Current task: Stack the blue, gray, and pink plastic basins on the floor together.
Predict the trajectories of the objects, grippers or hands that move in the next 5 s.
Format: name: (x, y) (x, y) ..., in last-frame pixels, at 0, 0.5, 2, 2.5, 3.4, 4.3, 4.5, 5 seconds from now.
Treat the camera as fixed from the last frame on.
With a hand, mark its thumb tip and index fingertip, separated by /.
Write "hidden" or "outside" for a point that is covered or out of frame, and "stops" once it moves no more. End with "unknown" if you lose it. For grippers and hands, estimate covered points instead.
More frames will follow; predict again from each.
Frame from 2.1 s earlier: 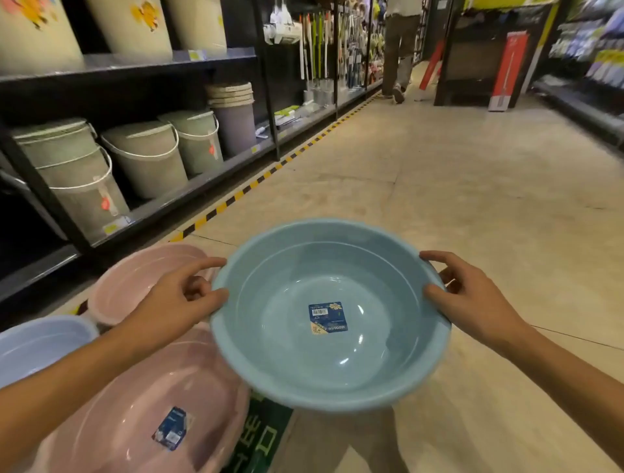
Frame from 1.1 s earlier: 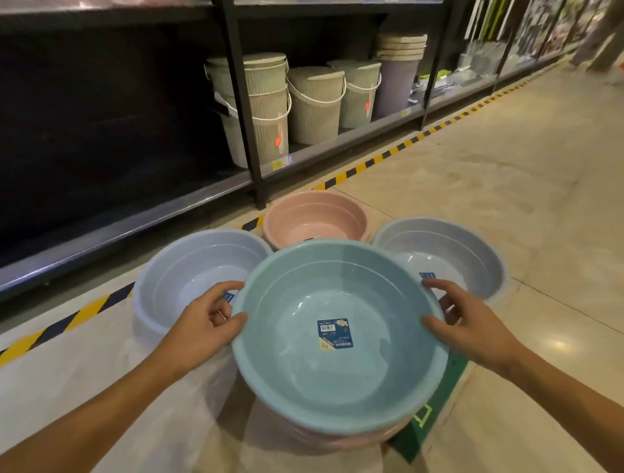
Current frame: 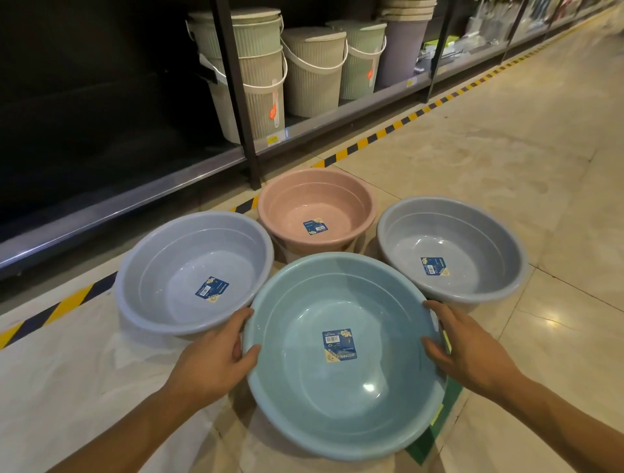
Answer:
teal plastic basin: (344, 353) (350, 313) (350, 313) (350, 313) (350, 313) hidden hidden hidden
gray plastic basin: (451, 250) (451, 250) (449, 258) (454, 225) (359, 283) (351, 348) (352, 351) (329, 308)
left hand: (261, 345)/(261, 310) (189, 220)/(198, 208) (398, 250)/(389, 229) (398, 208)/(391, 183) (273, 286)/(257, 250) (266, 381)/(251, 336) (268, 377)/(247, 334) (163, 267)/(145, 251)
right hand: (418, 336)/(422, 300) (331, 206)/(333, 202) (500, 237)/(498, 216) (519, 210)/(512, 187) (431, 239)/(422, 210) (411, 302)/(404, 273) (408, 306)/(402, 274) (304, 218)/(297, 202)

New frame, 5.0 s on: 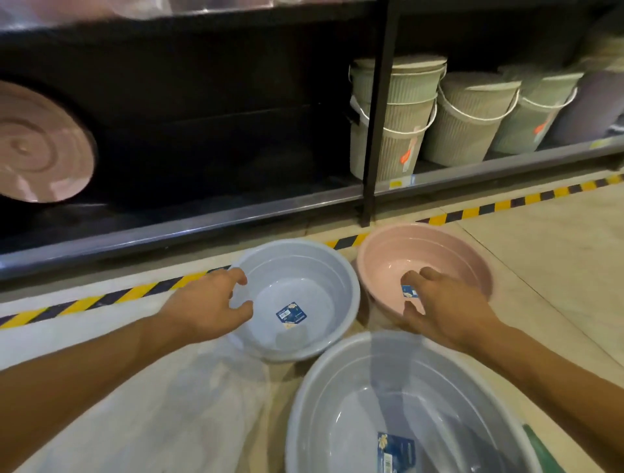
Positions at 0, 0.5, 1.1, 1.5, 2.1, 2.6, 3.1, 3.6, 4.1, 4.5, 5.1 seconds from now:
light blue plastic basin: (291, 298) (291, 298) (289, 294) (323, 293) (402, 421) (396, 438) (392, 452) (377, 408) stops
left hand: (255, 299)/(247, 276) (221, 291)/(210, 270) (224, 302)/(218, 264) (237, 307)/(234, 249) (298, 448)/(299, 341) outside/(305, 380) outside/(304, 393) (357, 339)/(350, 300) (393, 265)/(380, 242) (385, 261)/(372, 243) (375, 266)/(366, 243)
right hand: (402, 297)/(400, 274) (349, 287)/(352, 269) (346, 290)/(354, 256) (398, 303)/(408, 255) outside/(554, 407) outside/(541, 452) outside/(532, 462) (516, 389)/(518, 343) (501, 292)/(507, 266) (492, 280)/(499, 264) (490, 283)/(499, 262)

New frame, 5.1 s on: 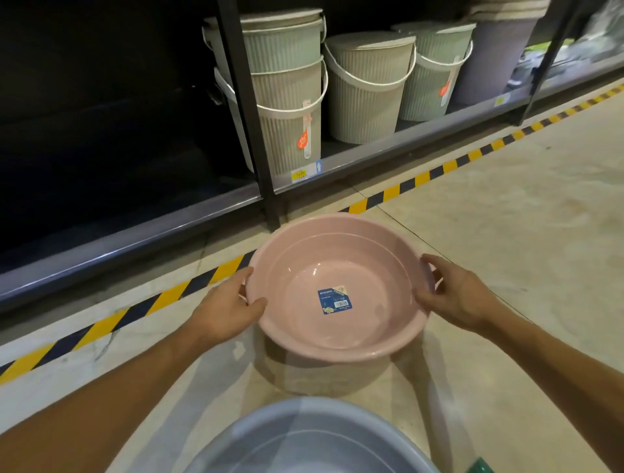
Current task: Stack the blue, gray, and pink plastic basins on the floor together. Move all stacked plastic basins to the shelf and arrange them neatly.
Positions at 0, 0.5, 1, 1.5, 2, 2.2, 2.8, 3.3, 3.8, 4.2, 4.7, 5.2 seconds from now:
light blue plastic basin: (312, 444) (312, 444) (312, 444) hidden hidden hidden hidden outside outside outside outside outside
pink plastic basin: (339, 288) (309, 391) outside outside outside outside outside outside hidden hidden hidden hidden
left hand: (267, 298)/(255, 266) (125, 449)/(129, 336) outside outside outside outside outside outside unknown
right hand: (412, 289)/(420, 256) (479, 397)/(476, 310) outside outside outside outside outside (76, 412)/(22, 303) unknown

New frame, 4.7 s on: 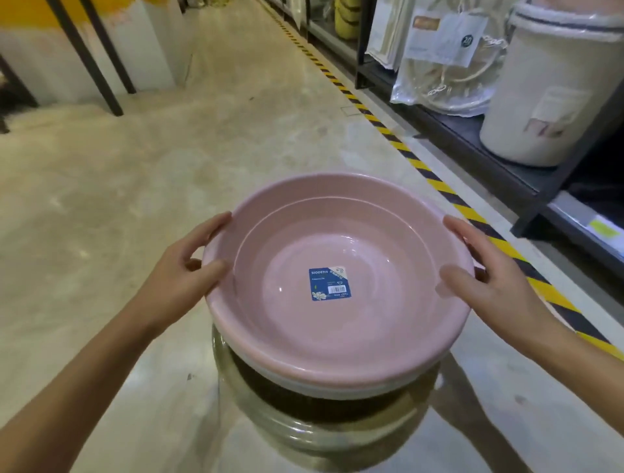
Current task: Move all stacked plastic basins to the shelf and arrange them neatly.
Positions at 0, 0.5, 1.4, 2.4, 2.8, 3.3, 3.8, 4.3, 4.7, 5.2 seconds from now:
light blue plastic basin: (336, 392) (320, 421) hidden hidden (469, 334) outside hidden outside outside outside
pink plastic basin: (337, 279) (321, 308) (320, 318) (325, 250) (507, 183) outside hidden outside outside outside
stack of green basins: (322, 419) (322, 419) (322, 419) (500, 411) outside outside hidden outside outside outside
left hand: (229, 264)/(235, 209) (221, 307)/(228, 252) (227, 310)/(209, 262) unknown
right hand: (443, 269)/(443, 218) (420, 303)/(417, 250) (411, 306)/(431, 258) (450, 259)/(460, 194) outside unknown

